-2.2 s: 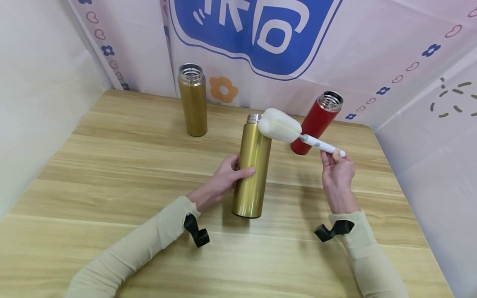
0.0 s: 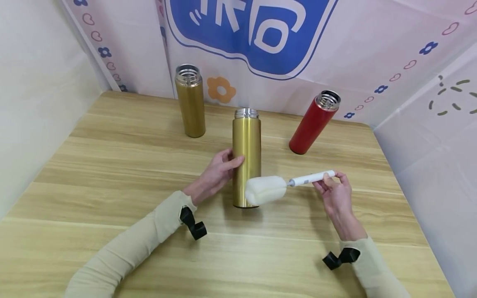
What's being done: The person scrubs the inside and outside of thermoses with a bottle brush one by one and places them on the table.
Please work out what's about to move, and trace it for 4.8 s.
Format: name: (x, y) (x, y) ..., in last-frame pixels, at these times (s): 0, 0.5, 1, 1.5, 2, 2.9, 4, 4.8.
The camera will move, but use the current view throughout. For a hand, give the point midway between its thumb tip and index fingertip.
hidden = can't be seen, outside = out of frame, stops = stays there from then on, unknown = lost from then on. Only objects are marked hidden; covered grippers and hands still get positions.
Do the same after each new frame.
gold thermos: (247, 158) (245, 156) (242, 155) (244, 156) (246, 160) (245, 150) (239, 111) (246, 110)
white sponge bottle brush: (290, 184) (288, 188) (285, 190) (284, 187) (287, 177) hidden (302, 189) (310, 204)
left hand: (240, 153) (239, 150) (238, 150) (239, 150) (240, 153) (237, 144) (230, 109) (251, 117)

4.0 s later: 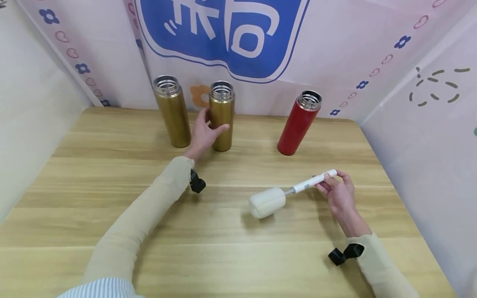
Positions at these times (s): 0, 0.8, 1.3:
white sponge bottle brush: (292, 190) (301, 205) (303, 212)
left hand: (214, 116) (234, 122) (289, 121)

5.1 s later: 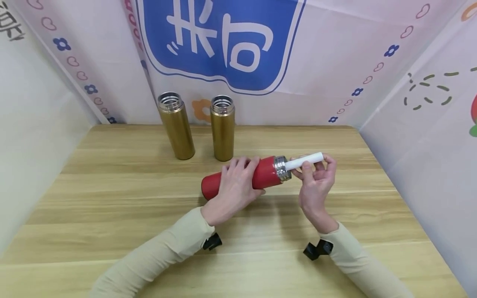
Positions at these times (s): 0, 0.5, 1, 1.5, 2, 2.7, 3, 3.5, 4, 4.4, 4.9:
red thermos: (245, 178) (232, 179) (222, 180) (222, 180) (224, 180) (240, 185) (242, 183) (230, 182) (228, 180) (227, 182) (223, 181)
white sponge bottle brush: (270, 171) (273, 169) (293, 162) (301, 161) (293, 164) (269, 176) (265, 176) (282, 170) (299, 165) (306, 163) (301, 162)
left hand: (256, 175) (242, 177) (232, 178) (234, 179) (237, 178) (249, 183) (253, 183) (243, 181) (240, 180) (238, 181) (235, 179)
right hand: (303, 157) (315, 154) (341, 149) (350, 146) (341, 150) (311, 161) (300, 164) (324, 158) (347, 152) (355, 149) (348, 150)

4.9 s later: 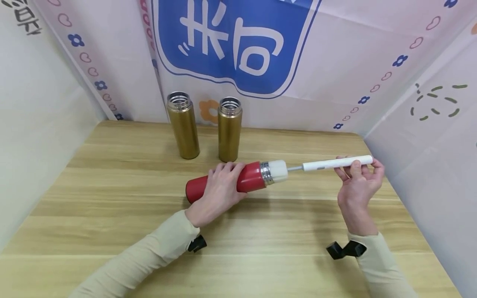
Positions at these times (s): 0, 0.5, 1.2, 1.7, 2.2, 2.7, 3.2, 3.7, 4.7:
red thermos: (228, 182) (228, 183) (244, 188) (238, 185) (227, 187) (226, 186) (229, 186) (240, 187) (229, 189)
white sponge bottle brush: (306, 166) (298, 170) (274, 179) (279, 175) (297, 172) (301, 169) (295, 171) (278, 179) (298, 174)
left hand: (240, 180) (241, 182) (254, 185) (250, 184) (238, 186) (237, 185) (242, 184) (252, 186) (243, 187)
right hand: (354, 157) (344, 160) (315, 165) (318, 164) (342, 159) (346, 158) (341, 160) (320, 165) (345, 163)

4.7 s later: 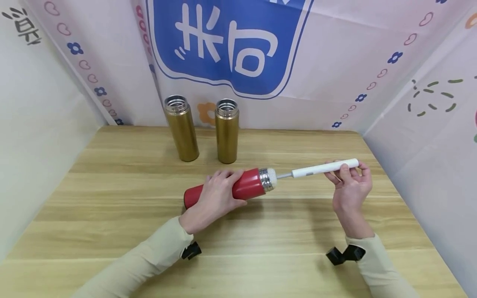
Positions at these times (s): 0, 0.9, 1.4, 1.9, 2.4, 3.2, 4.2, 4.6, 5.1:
red thermos: (227, 190) (225, 186) (228, 188) (241, 190) (229, 192) (223, 190) (242, 189) (233, 190) (228, 191)
white sponge bottle brush: (296, 173) (296, 170) (287, 174) (265, 183) (287, 176) (294, 173) (265, 183) (288, 179) (301, 174)
left hand: (241, 188) (237, 184) (242, 186) (253, 188) (240, 189) (237, 189) (254, 188) (245, 188) (240, 189)
right hand: (341, 161) (341, 159) (328, 162) (298, 170) (329, 161) (338, 160) (301, 168) (331, 166) (346, 161)

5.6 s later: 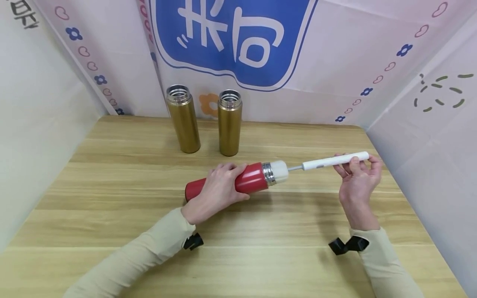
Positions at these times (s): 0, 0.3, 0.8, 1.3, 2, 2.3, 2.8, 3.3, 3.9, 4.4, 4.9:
red thermos: (230, 183) (229, 183) (232, 183) (247, 183) (230, 185) (225, 186) (231, 182) (246, 184) (233, 186) (227, 182) (207, 181)
white sponge bottle brush: (306, 166) (300, 167) (293, 170) (271, 175) (292, 170) (299, 169) (290, 168) (270, 175) (290, 170) (304, 165) (340, 161)
left hand: (242, 181) (242, 180) (245, 181) (260, 181) (241, 183) (237, 184) (244, 181) (259, 183) (244, 183) (240, 180) (223, 177)
right hand: (351, 155) (345, 157) (338, 159) (308, 161) (335, 157) (342, 156) (335, 156) (305, 161) (334, 156) (348, 154) (378, 158)

